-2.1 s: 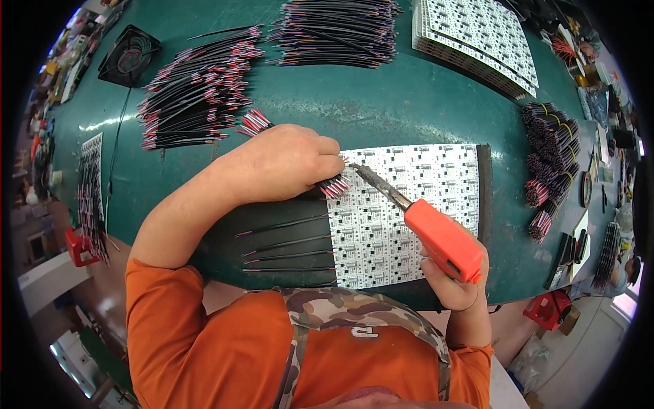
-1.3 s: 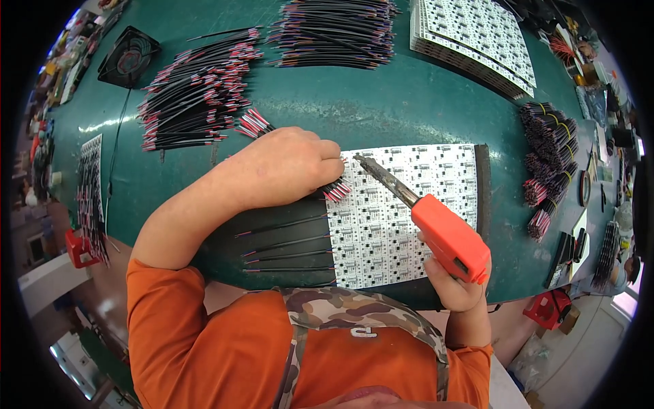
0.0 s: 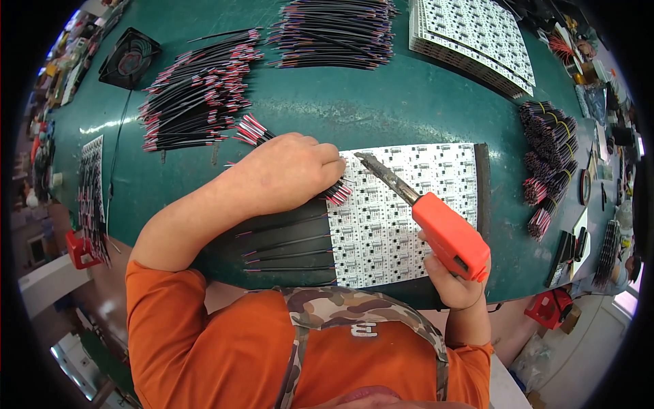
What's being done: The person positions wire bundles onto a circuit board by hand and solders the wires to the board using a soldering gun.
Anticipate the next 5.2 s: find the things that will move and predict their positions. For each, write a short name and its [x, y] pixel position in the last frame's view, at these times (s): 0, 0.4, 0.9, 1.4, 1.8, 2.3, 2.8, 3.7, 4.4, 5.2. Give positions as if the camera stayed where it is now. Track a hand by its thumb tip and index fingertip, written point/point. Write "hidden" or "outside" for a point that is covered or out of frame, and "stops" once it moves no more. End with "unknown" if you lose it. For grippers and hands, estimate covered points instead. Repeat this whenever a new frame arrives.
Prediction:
orange soldering gun: [446, 231] [437, 234] [435, 237] [459, 227] [468, 217] [474, 203] [482, 207] [443, 245] [434, 247] [440, 248]
bundle of black wires with red and white tips: [294, 161] [294, 162] [295, 161] [292, 161] [227, 130] [122, 134] [287, 184] [289, 181] [291, 179] [291, 175]
left hand: [325, 175]/[328, 169] [323, 176]/[333, 166] [324, 177]/[341, 165] [321, 176]/[324, 170] [256, 115]/[249, 114] [100, 104]/[106, 80] [315, 194]/[327, 178] [323, 192]/[330, 183] stops
right hand: [426, 262]/[433, 227] [420, 265]/[425, 232] [421, 265]/[426, 233] [437, 258]/[440, 227] [445, 250]/[457, 213] [456, 235]/[459, 193] [461, 239]/[465, 194] [428, 272]/[433, 237] [422, 269]/[432, 233] [425, 274]/[430, 244]

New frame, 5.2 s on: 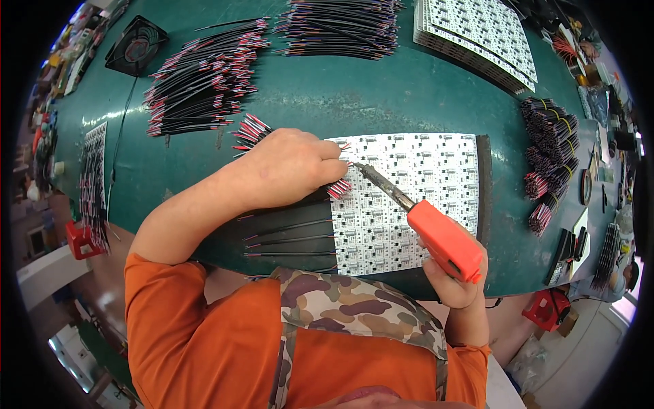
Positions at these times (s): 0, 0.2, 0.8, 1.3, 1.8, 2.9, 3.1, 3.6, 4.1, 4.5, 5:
orange soldering gun: [441, 236] [439, 237] [437, 240] [440, 241] [436, 242] [446, 243] [447, 245] [457, 250] [445, 251] [435, 248] [433, 251]
bundle of black wires with red and white tips: [294, 161] [294, 159] [294, 157] [294, 156] [295, 158] [292, 149] [290, 135] [280, 139] [295, 183] stops
left hand: [324, 174]/[332, 168] [322, 174]/[339, 166] [322, 173]/[338, 166] [320, 173]/[338, 167] [323, 175]/[334, 170] [312, 155]/[332, 137] [317, 152]/[324, 126] [298, 142]/[312, 126] [327, 193]/[342, 184] [328, 191]/[335, 186] [329, 191]/[333, 186]
right hand: [426, 263]/[431, 233] [425, 263]/[430, 232] [426, 264]/[431, 232] [425, 268]/[428, 239] [421, 267]/[425, 239] [427, 272]/[434, 240] [427, 273]/[439, 240] [435, 278]/[447, 240] [426, 280]/[435, 245] [422, 274]/[428, 244] [423, 274]/[433, 240]

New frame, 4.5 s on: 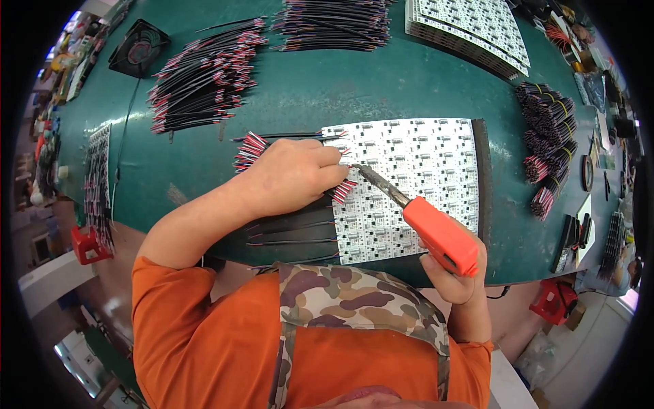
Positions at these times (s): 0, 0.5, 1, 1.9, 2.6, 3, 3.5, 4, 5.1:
orange soldering gun: [436, 232] [435, 235] [439, 236] [443, 239] [437, 240] [435, 242] [448, 244] [449, 252] [434, 250]
bundle of black wires with red and white tips: [296, 171] [296, 170] [297, 168] [298, 164] [298, 164] [298, 165] [294, 159] [302, 164] [294, 187]
left hand: [328, 179]/[335, 174] [329, 178]/[332, 174] [329, 178]/[332, 174] [330, 179]/[329, 174] [330, 180]/[329, 177] [331, 181]/[328, 177] [319, 172]/[341, 163] [326, 174]/[317, 158] [327, 197]/[334, 191]
right hand: [425, 259]/[429, 228] [426, 259]/[434, 223] [427, 262]/[430, 233] [425, 266]/[430, 235] [424, 268]/[427, 237] [425, 268]/[429, 234] [432, 271]/[438, 240] [432, 277]/[444, 243] [423, 274]/[432, 240]

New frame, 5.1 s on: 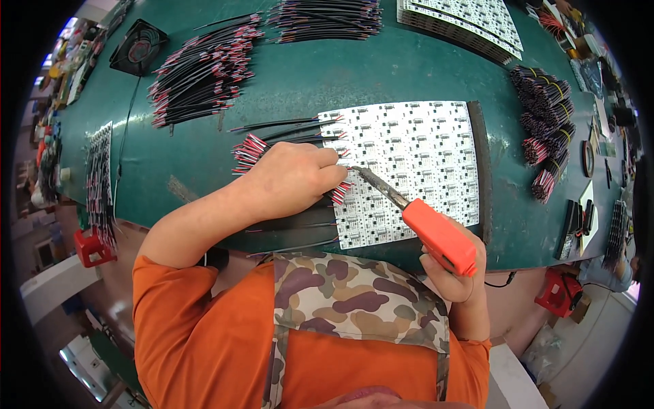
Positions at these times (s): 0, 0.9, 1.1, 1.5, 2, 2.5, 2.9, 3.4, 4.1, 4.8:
orange soldering gun: [435, 233] [437, 236] [437, 237] [435, 237] [439, 238] [437, 241] [449, 243] [448, 244] [454, 251] [440, 247]
bundle of black wires with red and white tips: [292, 173] [293, 173] [293, 173] [293, 173] [294, 169] [294, 169] [293, 170] [298, 155] [301, 177] [297, 189]
left hand: [325, 182]/[332, 176] [326, 183]/[332, 177] [326, 183]/[330, 177] [327, 181]/[330, 177] [326, 181]/[330, 176] [328, 181]/[330, 177] [328, 180]/[329, 178] [318, 161]/[336, 140] [334, 188]/[330, 175] [333, 199]/[340, 191]
right hand: [425, 259]/[432, 223] [426, 264]/[431, 230] [426, 262]/[435, 225] [426, 262]/[435, 226] [426, 266]/[431, 232] [425, 266]/[432, 232] [430, 269]/[438, 239] [432, 271]/[441, 238] [437, 276]/[445, 245] [427, 272]/[432, 244]

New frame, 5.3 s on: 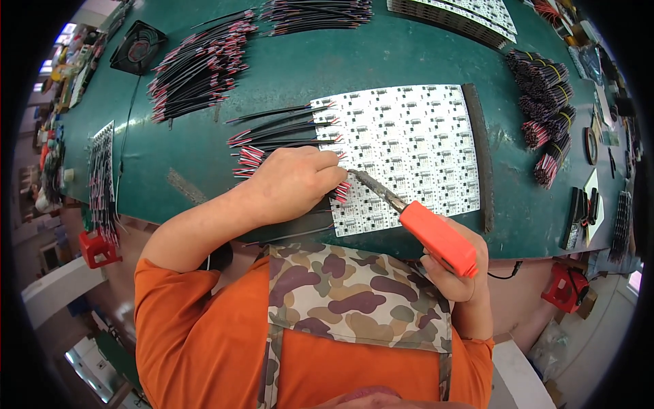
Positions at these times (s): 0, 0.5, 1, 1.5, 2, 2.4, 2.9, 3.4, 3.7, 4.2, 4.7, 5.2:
orange soldering gun: [434, 235] [443, 238] [437, 238] [434, 241] [438, 241] [435, 242] [439, 246] [472, 211] [452, 184] [457, 180] [485, 225] [445, 243]
bundle of black wires with red and white tips: [292, 177] [293, 176] [293, 175] [295, 178] [295, 177] [294, 175] [295, 176] [140, 132] [169, 137] [183, 125] [296, 192] [299, 192]
left hand: [327, 185]/[334, 178] [327, 185]/[334, 179] [328, 187]/[334, 179] [329, 191]/[333, 183] [327, 190]/[342, 178] [326, 190]/[341, 177] [332, 188]/[333, 182] [129, 106]/[140, 105] [156, 111]/[156, 107] [190, 106]/[189, 100] [320, 199]/[339, 186] [326, 199]/[335, 189]
right hand: [425, 258]/[431, 222] [430, 261]/[438, 227] [431, 263]/[437, 220] [424, 263]/[433, 227] [434, 264]/[433, 230] [428, 264]/[432, 230] [433, 265]/[433, 238] [445, 245]/[451, 209] [434, 210]/[435, 176] [441, 204]/[444, 169] [467, 256]/[463, 215] [429, 270]/[433, 233]

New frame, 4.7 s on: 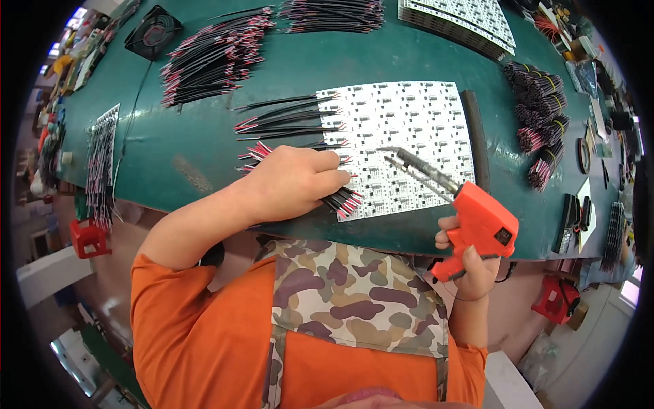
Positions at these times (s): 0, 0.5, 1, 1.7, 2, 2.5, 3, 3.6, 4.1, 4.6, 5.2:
orange soldering gun: [483, 219] [445, 238] [438, 240] [447, 245] [442, 244] [437, 248] [435, 251] [443, 250] [438, 253] [449, 253] [448, 248]
bundle of black wires with red and white tips: [302, 181] [305, 183] [306, 183] [306, 183] [306, 182] [308, 181] [309, 181] [308, 180] [308, 180] [308, 182] [311, 154]
left hand: [326, 190]/[345, 178] [331, 191]/[340, 181] [333, 193]/[336, 185] [333, 191]/[335, 184] [333, 191]/[337, 185] [334, 191]/[332, 186] [334, 191]/[333, 185] [334, 192]/[335, 185] [334, 190]/[334, 185] [334, 191]/[333, 187] [323, 164]/[350, 142]
right hand: [467, 248]/[462, 211] [429, 264]/[434, 227] [424, 263]/[432, 227] [438, 263]/[436, 242] [434, 264]/[433, 245] [431, 266]/[432, 239] [429, 269]/[432, 245] [431, 266]/[435, 248] [429, 271]/[431, 249] [434, 266]/[436, 253] [437, 269]/[445, 230]

